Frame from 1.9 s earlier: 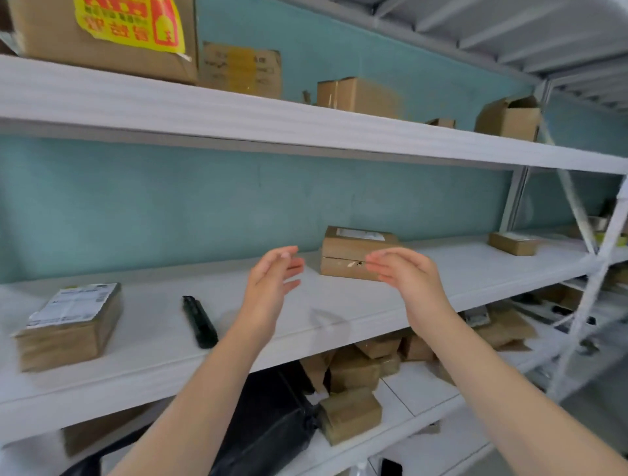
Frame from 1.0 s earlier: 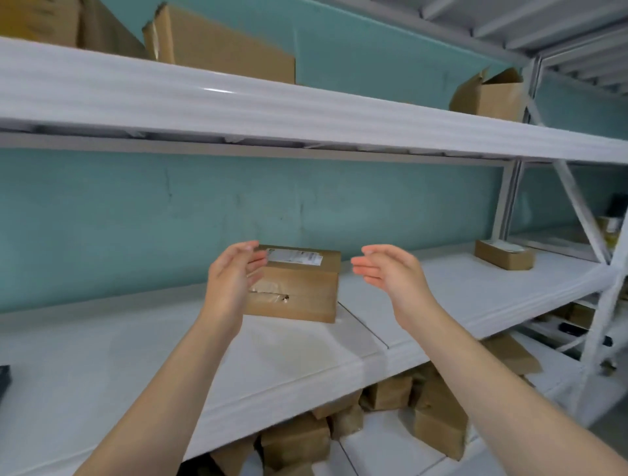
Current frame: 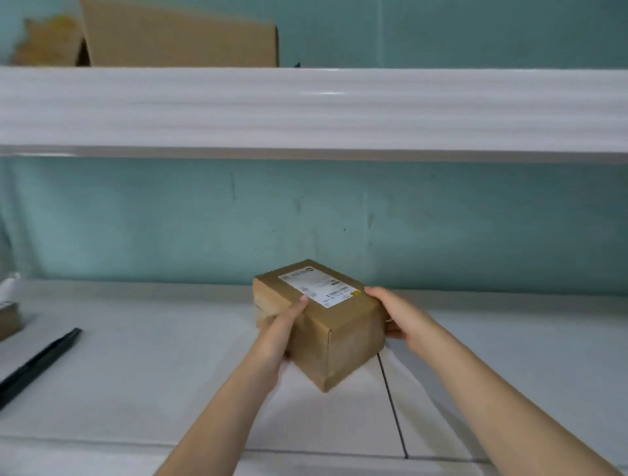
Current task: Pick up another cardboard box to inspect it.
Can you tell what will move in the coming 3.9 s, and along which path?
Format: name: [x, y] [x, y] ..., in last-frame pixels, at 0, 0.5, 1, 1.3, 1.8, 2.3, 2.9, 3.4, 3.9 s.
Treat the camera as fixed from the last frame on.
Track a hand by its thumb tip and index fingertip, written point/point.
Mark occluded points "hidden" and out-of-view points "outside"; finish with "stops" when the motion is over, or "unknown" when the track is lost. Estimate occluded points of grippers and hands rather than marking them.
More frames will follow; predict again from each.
brown cardboard box with white shipping label: [320, 322] [336, 305] [323, 322] [336, 330] [305, 274] [332, 266] [325, 280] [336, 293] [335, 302]
left hand: [309, 296]/[302, 307] [304, 328]/[302, 275] [245, 286]/[249, 264] [239, 264]/[271, 255] [250, 280]/[258, 259] [264, 282]/[242, 284] [275, 267]/[300, 264] [287, 261]/[301, 264] [306, 262]/[326, 267]
right hand: [363, 288]/[364, 304] [368, 297]/[342, 302] [350, 308]/[339, 288] [358, 297]/[336, 280] [398, 241]/[378, 246] [354, 277]/[349, 258] [365, 262]/[343, 273] [353, 286]/[355, 253] [361, 275]/[341, 252]

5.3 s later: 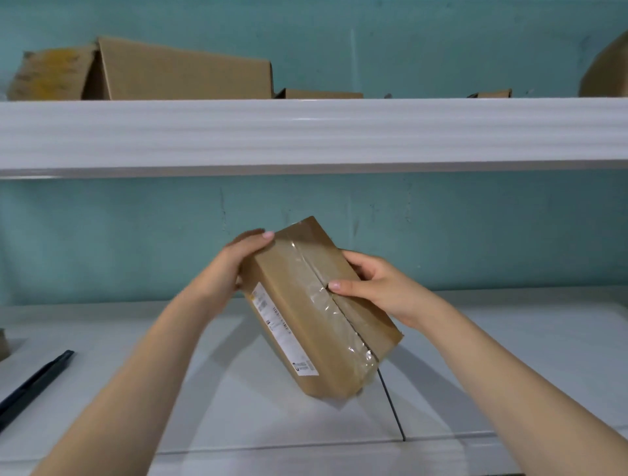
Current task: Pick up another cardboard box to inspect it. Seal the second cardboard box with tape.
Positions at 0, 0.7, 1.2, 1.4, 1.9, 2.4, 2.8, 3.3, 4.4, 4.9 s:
brown cardboard box with white shipping label: [319, 309] [286, 337] [305, 336] stops
left hand: [280, 237]/[284, 231] [226, 306]/[246, 318] [244, 298]/[272, 319] [234, 289]/[258, 307] [90, 280]/[96, 264] outside outside outside outside outside
right hand: [328, 285]/[317, 260] [336, 277]/[331, 288] [358, 276]/[342, 299] [385, 264]/[375, 277] [237, 242]/[216, 243] [84, 282]/[48, 297] outside outside outside outside

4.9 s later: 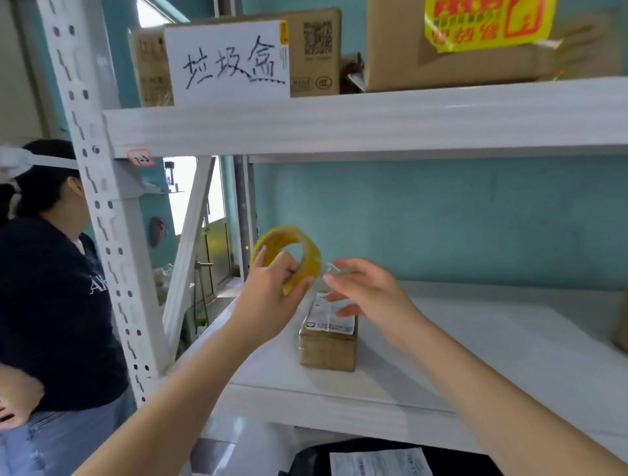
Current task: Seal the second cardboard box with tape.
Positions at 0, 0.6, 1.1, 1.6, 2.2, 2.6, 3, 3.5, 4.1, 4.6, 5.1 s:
yellowish roll of packing tape: [286, 260] [488, 284] outside outside outside outside outside outside outside outside outside
left hand: [308, 277]/[295, 280] [532, 314]/[503, 304] outside outside outside outside outside outside outside outside outside
right hand: [324, 277]/[328, 266] [565, 280]/[569, 279] outside outside outside outside outside outside outside outside outside

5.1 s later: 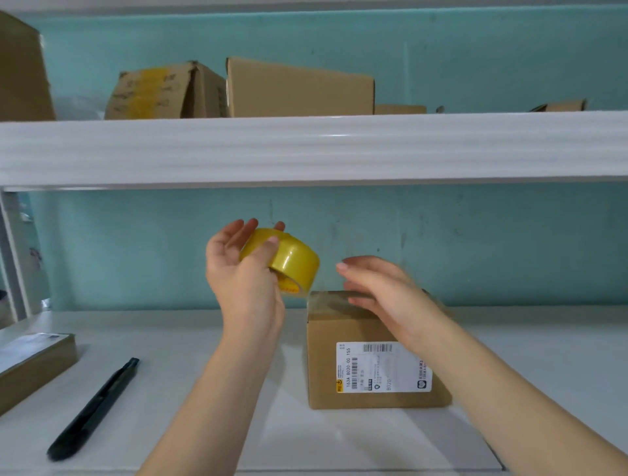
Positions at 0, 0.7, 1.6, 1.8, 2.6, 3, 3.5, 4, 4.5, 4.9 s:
brown cardboard box with white shipping label: [377, 351] [377, 351] [377, 351] [377, 351] [377, 351] [377, 351] [377, 351] [377, 351] [374, 342] [363, 308]
yellowish roll of packing tape: [282, 261] [263, 263] [262, 288] [272, 287] [273, 314] [273, 322] [271, 325] [275, 323] [281, 312] [239, 279]
left hand: [273, 241]/[246, 224] [258, 232]/[229, 218] [274, 259]/[225, 240] [271, 256]/[236, 246] [292, 297]/[294, 284] [298, 301]/[297, 287] [300, 300]/[300, 301] [306, 300]/[307, 302] [279, 277]/[242, 270] [252, 257]/[214, 243]
right hand: [334, 268]/[336, 265] [338, 276]/[341, 286] [458, 271]/[461, 273] [468, 273]/[471, 274] [477, 318]/[489, 316] [438, 345]/[436, 352] [452, 326]/[442, 321] [304, 315]/[322, 285] [315, 350]/[309, 254] [351, 295]/[358, 201]

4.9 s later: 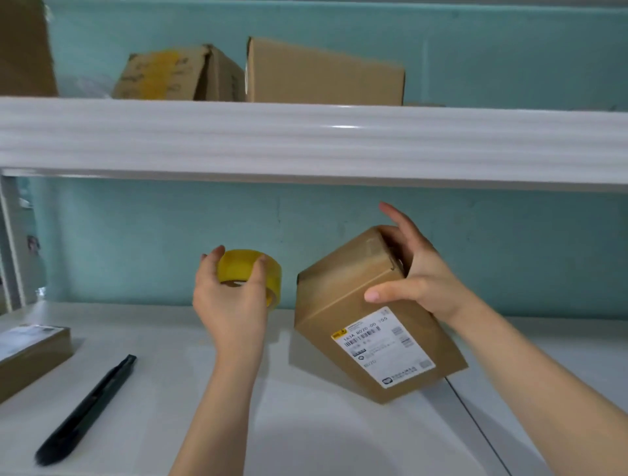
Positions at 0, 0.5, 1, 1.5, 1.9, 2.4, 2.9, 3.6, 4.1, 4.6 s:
brown cardboard box with white shipping label: [379, 316] [374, 320] [390, 322] [427, 344] [430, 347] [399, 322] [363, 314] [336, 322] [331, 325] [345, 338]
yellowish roll of packing tape: [246, 279] [244, 281] [289, 301] [345, 289] [350, 281] [328, 264] [301, 254] [247, 268] [200, 285] [246, 321]
left hand: [261, 256]/[221, 240] [265, 265]/[239, 237] [308, 279]/[287, 264] [357, 258]/[341, 255] [368, 272]/[353, 262] [328, 221]/[282, 222] [281, 217]/[243, 233] [262, 234]/[191, 215] [228, 260]/[183, 231] [269, 300]/[242, 272]
right hand: [368, 302]/[376, 202] [384, 306]/[391, 210] [406, 310]/[416, 221] [467, 317]/[447, 266] [373, 316]/[368, 269] [366, 310]/[347, 210] [325, 312]/[336, 205] [340, 325]/[367, 248] [355, 335]/[375, 263] [382, 347]/[382, 281]

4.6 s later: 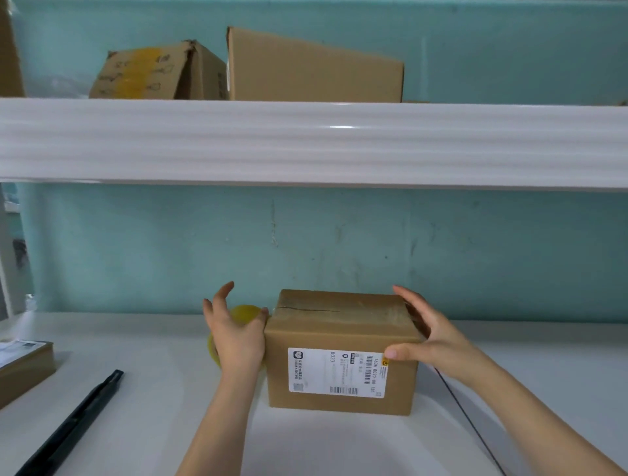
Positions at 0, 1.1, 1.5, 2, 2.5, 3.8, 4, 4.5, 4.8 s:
brown cardboard box with white shipping label: [342, 351] [358, 339] [364, 318] [402, 323] [428, 334] [355, 322] [345, 328] [352, 348] [363, 360]
yellowish roll of packing tape: [238, 334] [215, 315] [221, 294] [304, 298] [341, 294] [266, 272] [244, 283] [233, 317] [254, 335]
left hand: [262, 310]/[234, 281] [218, 288]/[179, 281] [233, 275]/[214, 249] [319, 280]/[314, 260] [370, 283]/[359, 251] [269, 238]/[191, 242] [228, 250]/[165, 269] [237, 287]/[206, 282] [269, 304]/[254, 294]
right hand: [383, 364]/[382, 290] [306, 341]/[304, 246] [351, 317]/[369, 221] [415, 317]/[432, 241] [430, 325]/[423, 250] [342, 322]/[361, 216] [359, 333]/[379, 232] [395, 359]/[403, 271] [414, 374]/[410, 295]

